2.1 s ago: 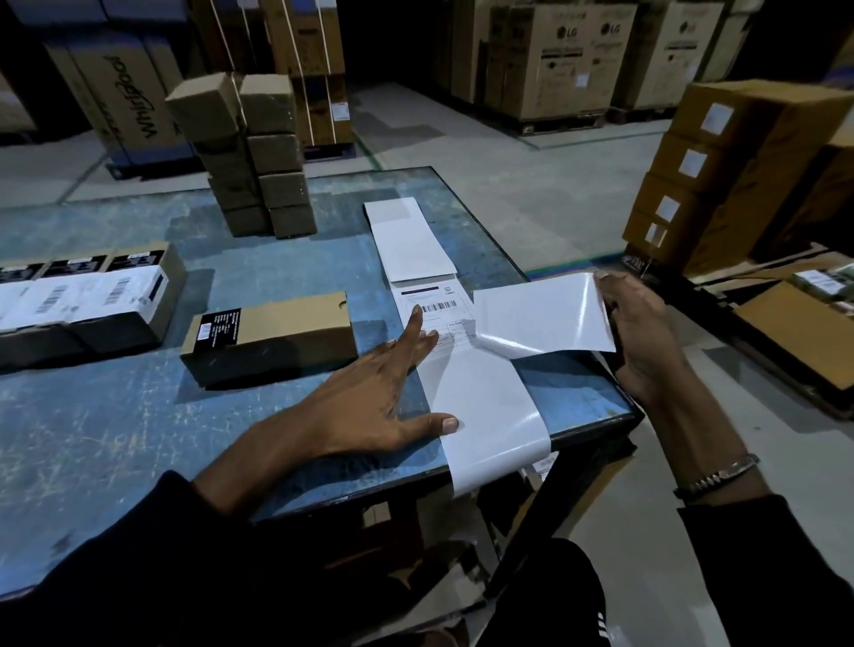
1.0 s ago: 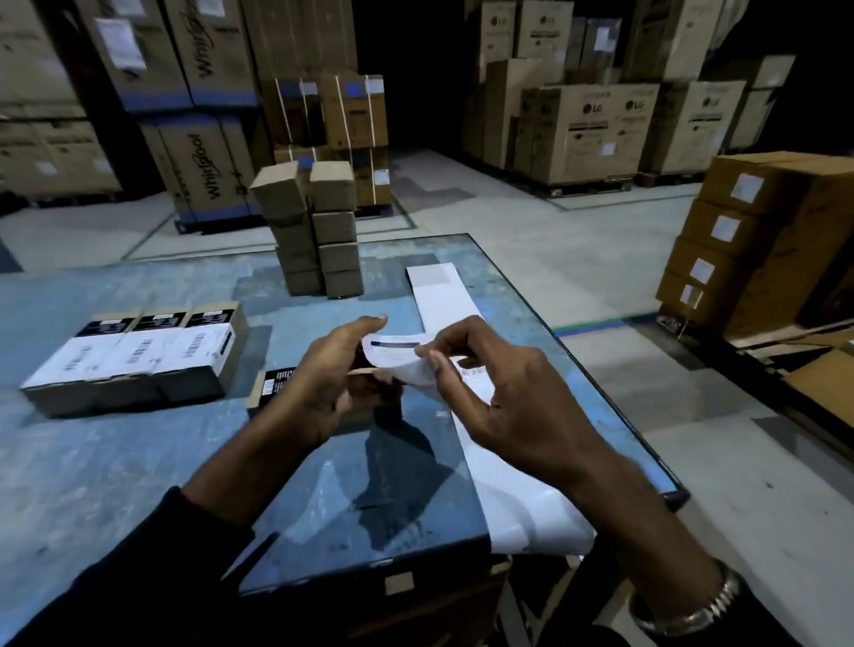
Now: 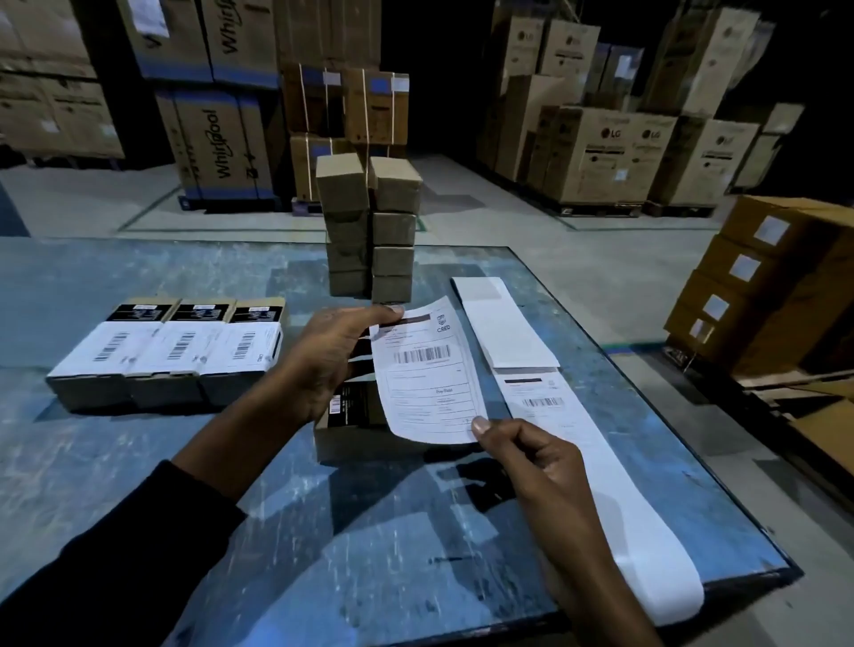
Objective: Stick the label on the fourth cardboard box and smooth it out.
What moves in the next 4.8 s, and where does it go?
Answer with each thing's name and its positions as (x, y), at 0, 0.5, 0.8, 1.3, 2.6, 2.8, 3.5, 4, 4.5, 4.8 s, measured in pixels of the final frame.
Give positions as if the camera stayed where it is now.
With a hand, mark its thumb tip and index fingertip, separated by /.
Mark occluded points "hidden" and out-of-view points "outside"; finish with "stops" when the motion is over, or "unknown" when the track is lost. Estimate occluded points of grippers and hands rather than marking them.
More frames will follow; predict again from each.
white barcode shipping label: (427, 374) (442, 394) (433, 403) (425, 409) (426, 416) (425, 416) stops
left hand: (398, 315)/(406, 326) (415, 338)/(416, 343) (406, 349)/(405, 357) (403, 357)/(404, 365) (400, 364)/(400, 369) (399, 364)/(398, 370) (400, 370)/(400, 373) (402, 373)/(397, 379) stops
right hand: (478, 423)/(472, 454) (493, 447)/(485, 465) (485, 450)/(467, 450) (475, 453)/(474, 490) (473, 460)/(476, 493) (473, 460)/(476, 495) (476, 460)/(470, 486) (466, 458)/(468, 484) (471, 457)/(504, 514) (437, 376)/(443, 354)

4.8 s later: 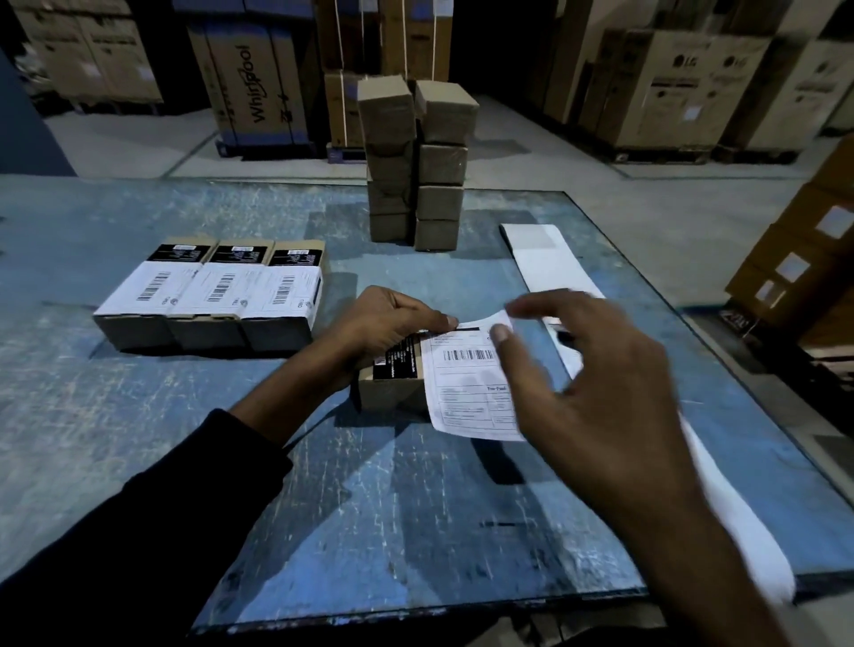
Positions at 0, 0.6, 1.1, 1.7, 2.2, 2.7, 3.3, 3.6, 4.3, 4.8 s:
white barcode shipping label: (471, 379) (466, 375) (475, 354) (469, 374) (461, 376) (473, 383) (480, 382) (466, 378) (465, 378) (482, 379)
left hand: (450, 327)/(443, 337) (441, 294)/(426, 339) (404, 255)/(434, 329) (403, 257)/(434, 329) (403, 258)/(431, 327) (443, 354)/(442, 349) (438, 373)/(437, 354) (425, 369)/(425, 351) (421, 361)/(425, 348) (432, 358)/(432, 346)
right hand: (502, 329)/(509, 304) (474, 374)/(491, 324) (400, 380)/(408, 324) (491, 347)/(510, 297) (458, 371)/(454, 317) (481, 364)/(475, 313) (518, 318)/(508, 280) (465, 375)/(457, 322) (448, 367)/(435, 317) (529, 368)/(501, 335)

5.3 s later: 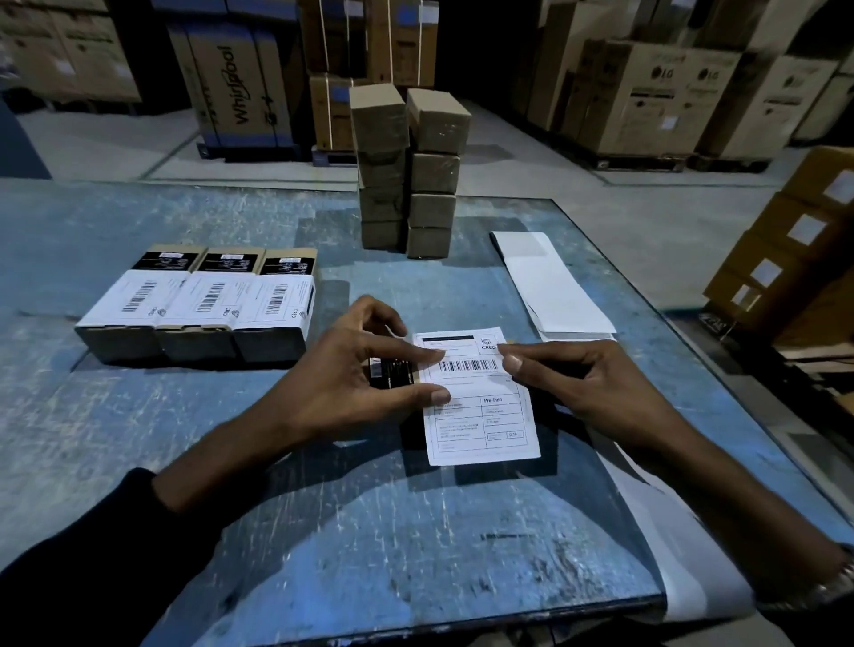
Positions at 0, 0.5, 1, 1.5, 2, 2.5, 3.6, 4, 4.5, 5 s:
white barcode shipping label: (476, 396) (479, 388) (473, 384) (471, 356) (451, 343) (472, 323) (462, 316) (461, 312) (466, 324) (461, 330)
small cardboard box with black sticker: (451, 383) (448, 381) (443, 375) (443, 356) (427, 342) (439, 324) (434, 320) (432, 316) (437, 328) (431, 335)
left hand: (440, 394)/(438, 358) (412, 408)/(433, 351) (404, 380)/(418, 342) (407, 317)/(421, 321) (426, 324)/(394, 319) (439, 337)/(395, 305) (422, 340)/(390, 311) (422, 341)/(387, 303) (430, 352)/(393, 308) (426, 314)/(395, 316)
right hand: (513, 365)/(501, 353) (489, 356)/(502, 352) (480, 361)/(504, 343) (480, 344)/(502, 325) (451, 321)/(479, 297) (474, 295)/(492, 291) (475, 298)/(494, 303) (469, 324)/(482, 299) (454, 348)/(488, 297) (448, 352)/(479, 304)

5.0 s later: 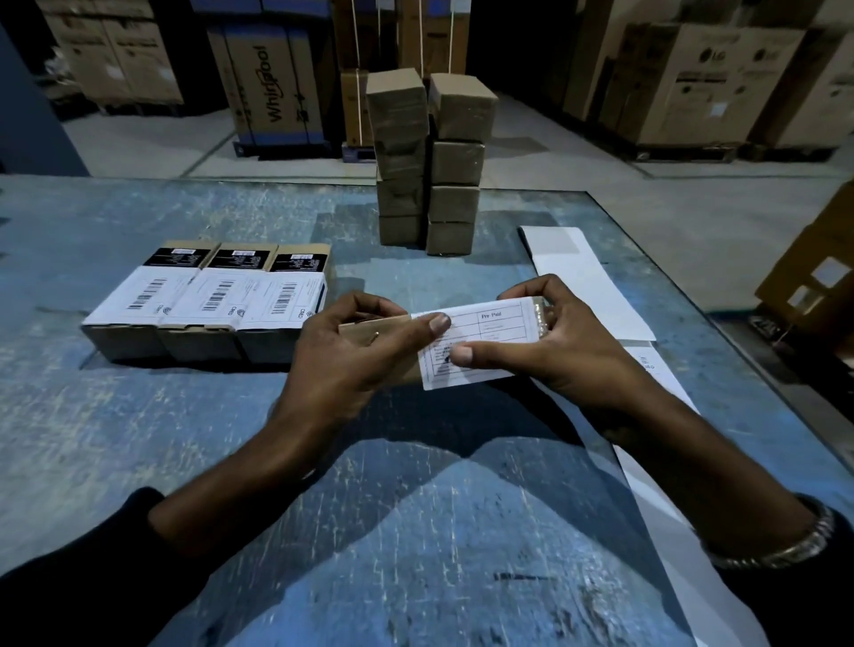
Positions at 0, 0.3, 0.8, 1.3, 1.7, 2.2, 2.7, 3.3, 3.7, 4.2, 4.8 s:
white barcode shipping label: (478, 337) (487, 331) (484, 333) (474, 331) (474, 339) (473, 323) (476, 304) (458, 288) (467, 295) (466, 299) (458, 281)
small cardboard box with black sticker: (444, 343) (455, 333) (452, 336) (442, 333) (443, 341) (443, 331) (446, 323) (436, 314) (441, 320) (440, 322) (426, 302)
left hand: (438, 320)/(406, 320) (451, 347)/(404, 311) (440, 338)/(405, 322) (428, 331)/(402, 320) (432, 342)/(404, 325) (428, 326)/(404, 313) (427, 301)/(404, 302) (408, 292)/(393, 297) (412, 300)/(404, 307) (415, 301)/(402, 308) (430, 294)/(356, 259)
right hand: (462, 364)/(500, 308) (476, 356)/(499, 314) (462, 356)/(502, 316) (491, 349)/(493, 323) (480, 339)/(497, 325) (458, 337)/(492, 310) (458, 309)/(501, 287) (528, 273)/(496, 264) (484, 297)/(499, 277) (468, 306)/(491, 274) (503, 273)/(491, 262)

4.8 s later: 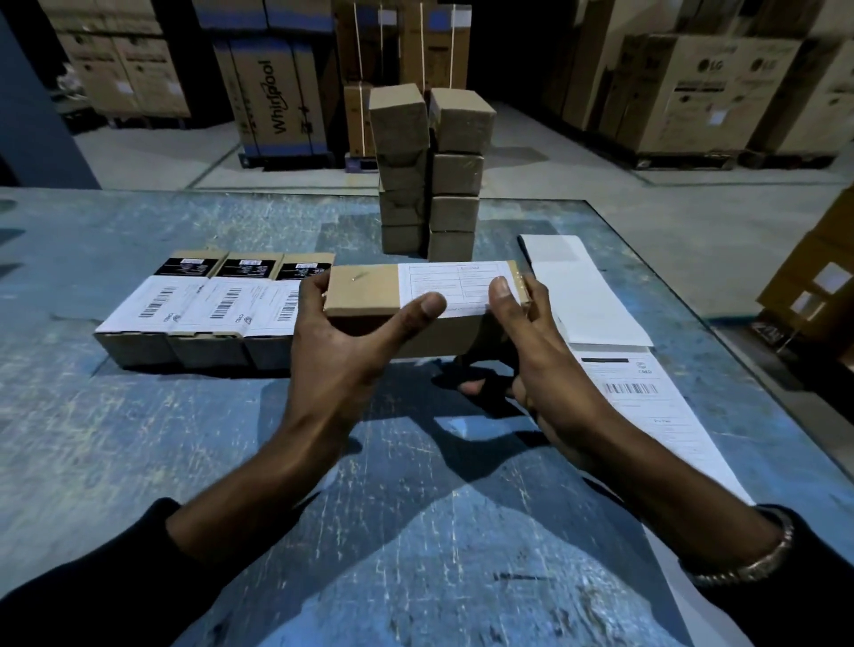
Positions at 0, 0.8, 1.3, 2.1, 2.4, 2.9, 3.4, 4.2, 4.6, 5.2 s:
white barcode shipping label: (458, 288) (460, 284) (458, 293) (459, 278) (468, 281) (482, 295) (457, 311) (480, 326) (473, 332) (476, 343)
small cardboard box with black sticker: (427, 308) (428, 304) (431, 308) (433, 300) (439, 304) (449, 300) (431, 320) (448, 326) stops
left hand: (430, 300)/(359, 267) (412, 289)/(345, 256) (448, 311)/(348, 263) (420, 295)/(352, 263) (437, 303)/(355, 269) (432, 318)/(363, 261) (417, 318)/(394, 296) (451, 348)/(391, 290) (456, 319)/(386, 271) (444, 327)/(390, 301)
right hand: (501, 280)/(489, 270) (509, 283)/(499, 276) (481, 305)/(501, 269) (519, 271)/(505, 258) (495, 291)/(503, 268) (496, 285)/(507, 265) (492, 381)/(486, 275) (483, 298)/(497, 289) (471, 309)/(508, 282) (468, 313)/(509, 293)

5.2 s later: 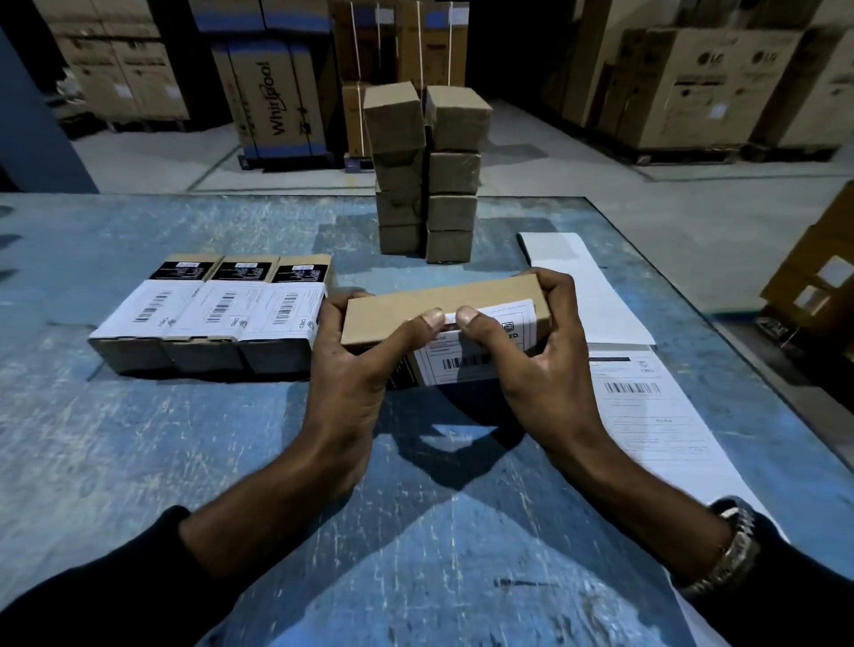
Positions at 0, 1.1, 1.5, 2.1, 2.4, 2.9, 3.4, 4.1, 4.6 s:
white barcode shipping label: (474, 344) (467, 356) (466, 359) (487, 355) (475, 358) (490, 349) (477, 340) (482, 337) (485, 343)
small cardboard box with black sticker: (447, 330) (440, 346) (445, 346) (464, 357) (461, 357) (464, 351) (463, 349) stops
left hand: (440, 329)/(386, 303) (411, 310)/(388, 295) (417, 313)/(390, 305) (419, 324)/(426, 332) (421, 320)/(428, 329) (419, 323)/(422, 335) (420, 323)/(413, 327) (432, 356)/(425, 314) (418, 355)/(426, 316)
right hand: (465, 315)/(507, 293) (530, 284)/(499, 312) (493, 303)/(499, 308) (515, 294)/(511, 255) (473, 351)/(447, 309) (526, 300)/(529, 322) (443, 361)/(452, 287) (446, 371)/(449, 303) (491, 378)/(492, 304)

